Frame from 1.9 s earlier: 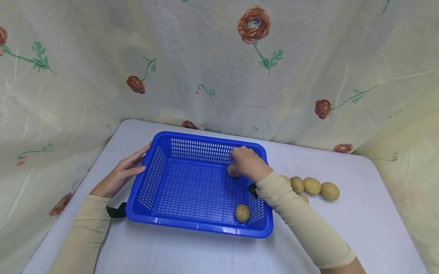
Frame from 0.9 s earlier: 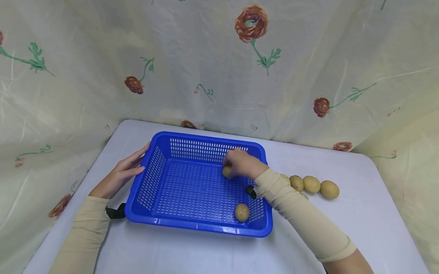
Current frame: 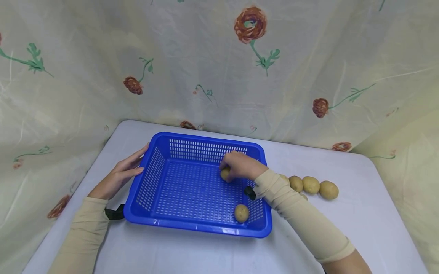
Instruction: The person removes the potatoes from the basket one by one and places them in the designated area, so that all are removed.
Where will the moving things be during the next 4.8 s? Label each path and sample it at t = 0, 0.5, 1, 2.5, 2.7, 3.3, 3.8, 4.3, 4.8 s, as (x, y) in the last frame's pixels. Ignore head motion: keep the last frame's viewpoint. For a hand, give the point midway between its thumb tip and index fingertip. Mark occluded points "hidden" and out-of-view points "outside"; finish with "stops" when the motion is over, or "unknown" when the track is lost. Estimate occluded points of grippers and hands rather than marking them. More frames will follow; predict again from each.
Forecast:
small round potato: (227, 174) (223, 171) (218, 168) (237, 163) (241, 164) (252, 168) (261, 171) (267, 175) (273, 180)
right hand: (228, 172) (224, 171) (220, 167) (239, 162) (243, 162) (254, 166) (263, 168) (269, 172) (274, 175)

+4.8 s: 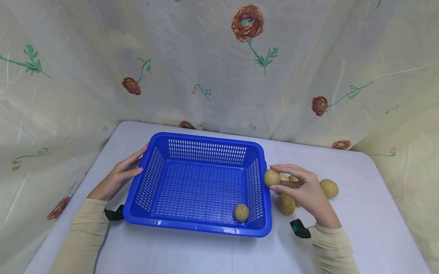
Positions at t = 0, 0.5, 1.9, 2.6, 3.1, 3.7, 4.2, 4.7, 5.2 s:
small round potato: (272, 179) (281, 182) (303, 193) (316, 196) (317, 199) stops
right hand: (274, 174) (281, 176) (304, 188) (313, 191) (314, 194) (313, 195) (312, 195) (313, 193) (305, 183)

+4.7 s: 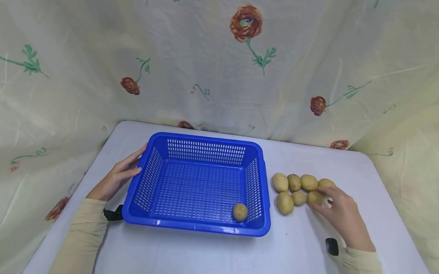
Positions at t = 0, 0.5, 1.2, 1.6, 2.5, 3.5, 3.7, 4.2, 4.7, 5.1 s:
right hand: (312, 193) (303, 183) (285, 174) (275, 173) (249, 178) (235, 196) (236, 201) (242, 208) (240, 210) (238, 207)

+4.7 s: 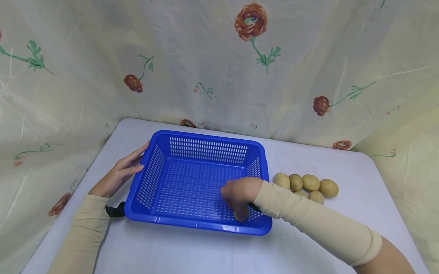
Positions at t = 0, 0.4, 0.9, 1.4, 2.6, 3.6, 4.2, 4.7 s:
small oval potato: (241, 213) (238, 210) (228, 198) (223, 191) (240, 179) (276, 180) (302, 185) (318, 193)
right hand: (242, 209) (240, 205) (232, 198) (225, 190) (243, 179) (278, 177) (304, 181) (319, 188)

